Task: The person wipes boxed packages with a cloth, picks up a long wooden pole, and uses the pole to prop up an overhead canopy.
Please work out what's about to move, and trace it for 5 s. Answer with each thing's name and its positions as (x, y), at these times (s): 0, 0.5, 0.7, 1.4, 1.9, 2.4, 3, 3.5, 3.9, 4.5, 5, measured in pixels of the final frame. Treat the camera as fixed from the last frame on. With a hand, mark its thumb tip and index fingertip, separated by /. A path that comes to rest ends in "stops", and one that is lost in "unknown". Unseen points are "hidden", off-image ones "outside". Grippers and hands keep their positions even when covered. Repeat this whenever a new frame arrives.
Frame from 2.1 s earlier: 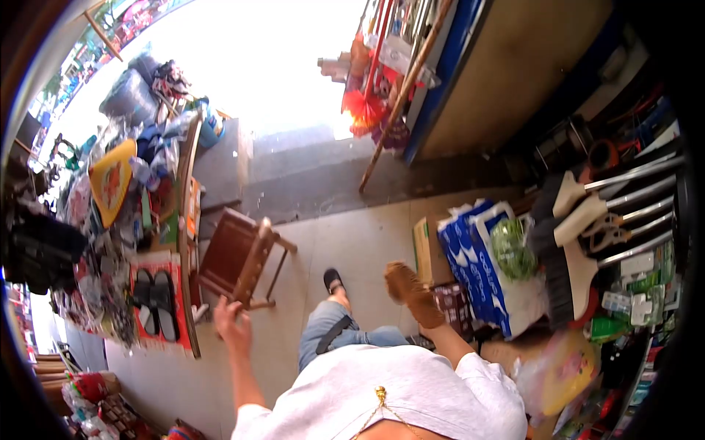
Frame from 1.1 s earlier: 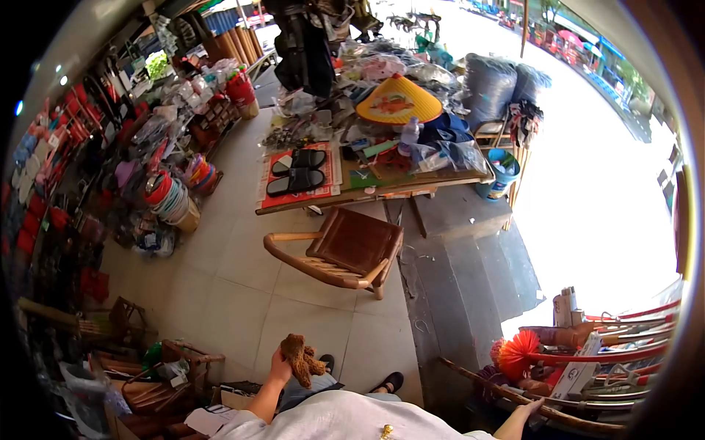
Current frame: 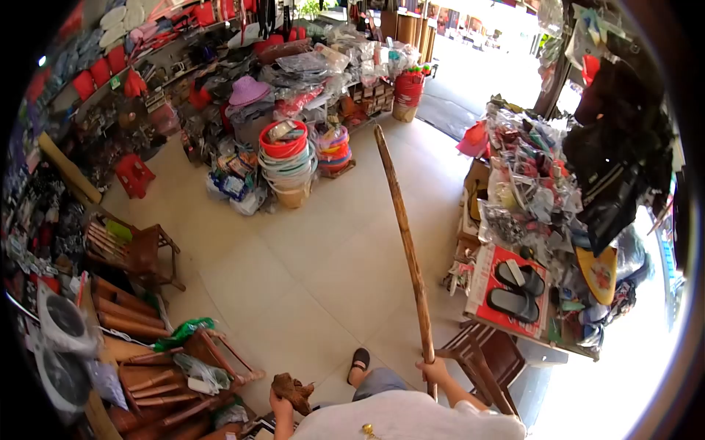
long wooden pole: (411, 258) (404, 148) (409, 119) (444, 72) (464, 71) (493, 56) (512, 51) (524, 54) stops
brown cloth: (292, 392) (285, 242) (299, 177) (368, 106) (402, 70) (436, 71) (484, 51) (511, 58) (513, 59) (517, 58) (520, 58)
left hand: (287, 387)/(281, 380) (282, 233)/(281, 231) (296, 171)/(296, 170) (364, 103)/(363, 101) (401, 69)/(403, 68) (436, 70)/(437, 68) (490, 50)/(492, 51) (517, 53)/(521, 54) (519, 52)/(524, 54) (523, 50)/(527, 51) (527, 49)/(530, 51)
right hand: (418, 363)/(422, 367) (398, 228)/(400, 231) (398, 182)/(401, 184) (430, 96)/(432, 98) (444, 90)/(444, 91) (475, 71)/(475, 72) (498, 57)/(498, 59) (509, 63)/(506, 65) (510, 61)/(509, 63) (513, 57)/(512, 60) (515, 54)/(513, 57)

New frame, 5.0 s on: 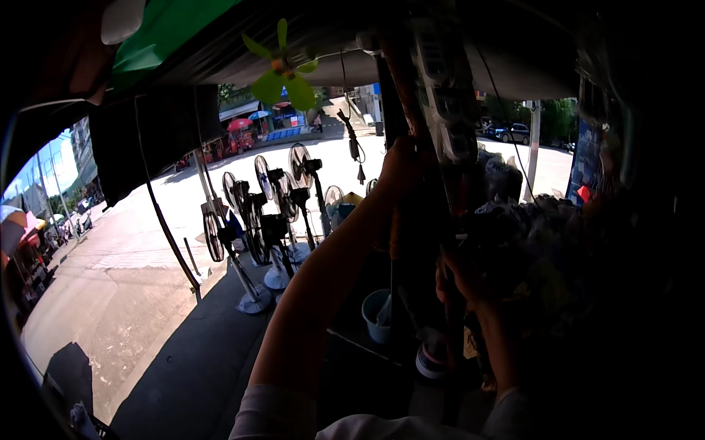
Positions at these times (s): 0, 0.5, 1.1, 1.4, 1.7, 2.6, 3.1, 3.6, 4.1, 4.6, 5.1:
long wooden pole: (432, 181) (435, 206) (436, 196) (428, 181) (425, 169) (434, 234) (428, 258) (418, 264) (418, 266) (414, 271) (411, 273)
brown cloth: (405, 229) (403, 256) (399, 227) (393, 211) (389, 191) (415, 340) (408, 361) (398, 363) (395, 364) (391, 367) (389, 367)
left hand: (428, 150)/(416, 143) (434, 182)/(416, 174) (430, 146)/(412, 145) (424, 131)/(403, 128) (418, 111)/(404, 115) (449, 283)/(427, 267) (439, 310)/(417, 293) (429, 314)/(407, 298) (425, 317)/(405, 301) (420, 318)/(399, 302) (417, 319)/(396, 303)
right hand: (445, 245)/(439, 268) (446, 278)/(440, 295) (452, 255)/(443, 270) (443, 235)/(436, 253) (446, 207)/(436, 231) (436, 347)/(435, 361) (430, 360)/(429, 365) (423, 362)/(420, 362) (421, 365)/(420, 352) (416, 368)/(417, 354) (414, 368)/(413, 358)

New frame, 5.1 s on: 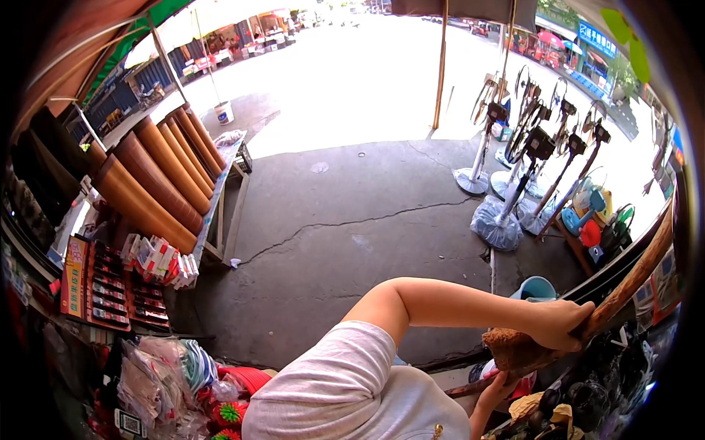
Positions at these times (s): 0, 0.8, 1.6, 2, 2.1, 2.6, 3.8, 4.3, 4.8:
long wooden pole: (606, 312) (608, 311) (641, 261) (658, 291) (659, 295) hidden hidden hidden hidden
brown cloth: (514, 349) (518, 345) (525, 358) (516, 383) (523, 380) (597, 342) (605, 326) (627, 366) (633, 330)
left hand: (573, 349)/(581, 317) (575, 347)/(583, 317) (574, 364)/(587, 337) (561, 392)/(584, 372) (575, 384)/(595, 367) (645, 345)/(654, 329) unknown
right hand: (506, 369)/(515, 362) (509, 368)/(516, 362) (498, 375)/(507, 371) (498, 390)/(503, 388) (506, 390)/(510, 386) (567, 394)/(553, 393) (579, 404)/(575, 381) (576, 437)/(577, 418) (593, 401)/(586, 378)

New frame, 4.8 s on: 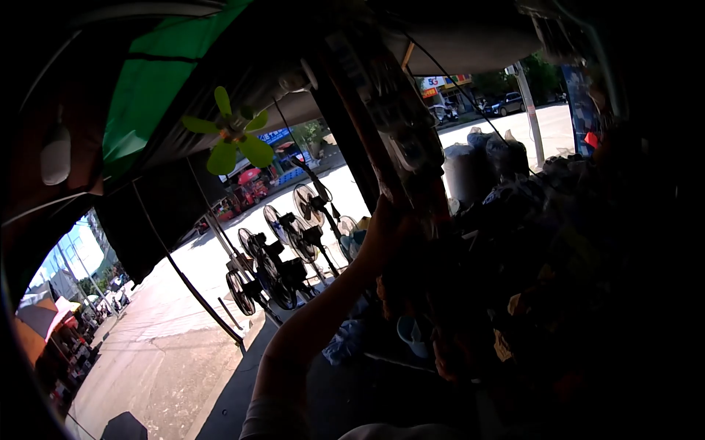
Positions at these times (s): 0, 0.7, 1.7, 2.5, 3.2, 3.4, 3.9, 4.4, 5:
long wooden pole: (393, 192) (397, 198) (418, 184) (380, 219) (381, 210) (382, 217) (364, 218) (341, 229) (360, 233)
brown cloth: (397, 290) (406, 291) (419, 280) (376, 318) (362, 285) (357, 275) (343, 256) (322, 267) (375, 367)
left hand: (413, 215)/(403, 194) (411, 216)/(411, 205) (440, 213)/(432, 197) (401, 250)/(400, 240) (387, 203)/(383, 203) (376, 187)/(375, 192) (339, 166)/(337, 168) (313, 180)/(316, 188) (403, 317)/(398, 292)
right hand: (452, 331)/(431, 337) (433, 330)/(440, 322) (478, 321)/(467, 322) (448, 344)/(441, 357) (436, 311)/(422, 321) (428, 301)/(416, 310) (402, 273)/(395, 286) (380, 279)/(380, 292) (445, 389)/(449, 368)

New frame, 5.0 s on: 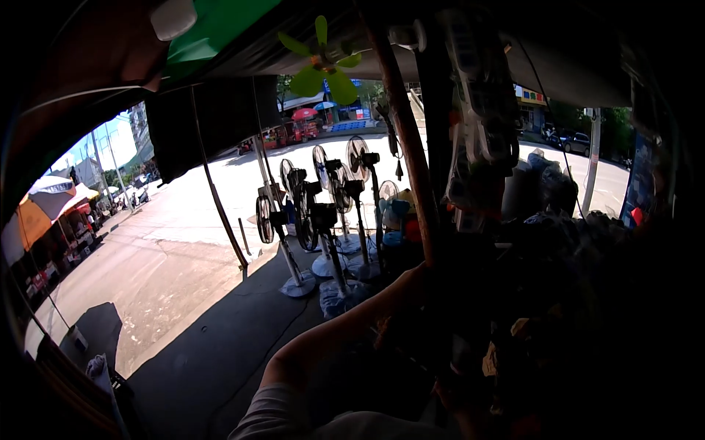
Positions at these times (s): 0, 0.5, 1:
long wooden pole: (423, 198) (441, 215) (456, 222)
brown cloth: (394, 330) (387, 381) hidden
left hand: (440, 291)/(442, 266) (411, 346)/(412, 328) (285, 380)/(285, 378)
right hand: (437, 378)/(447, 359) (427, 349)/(426, 345) (425, 312)/(425, 313)

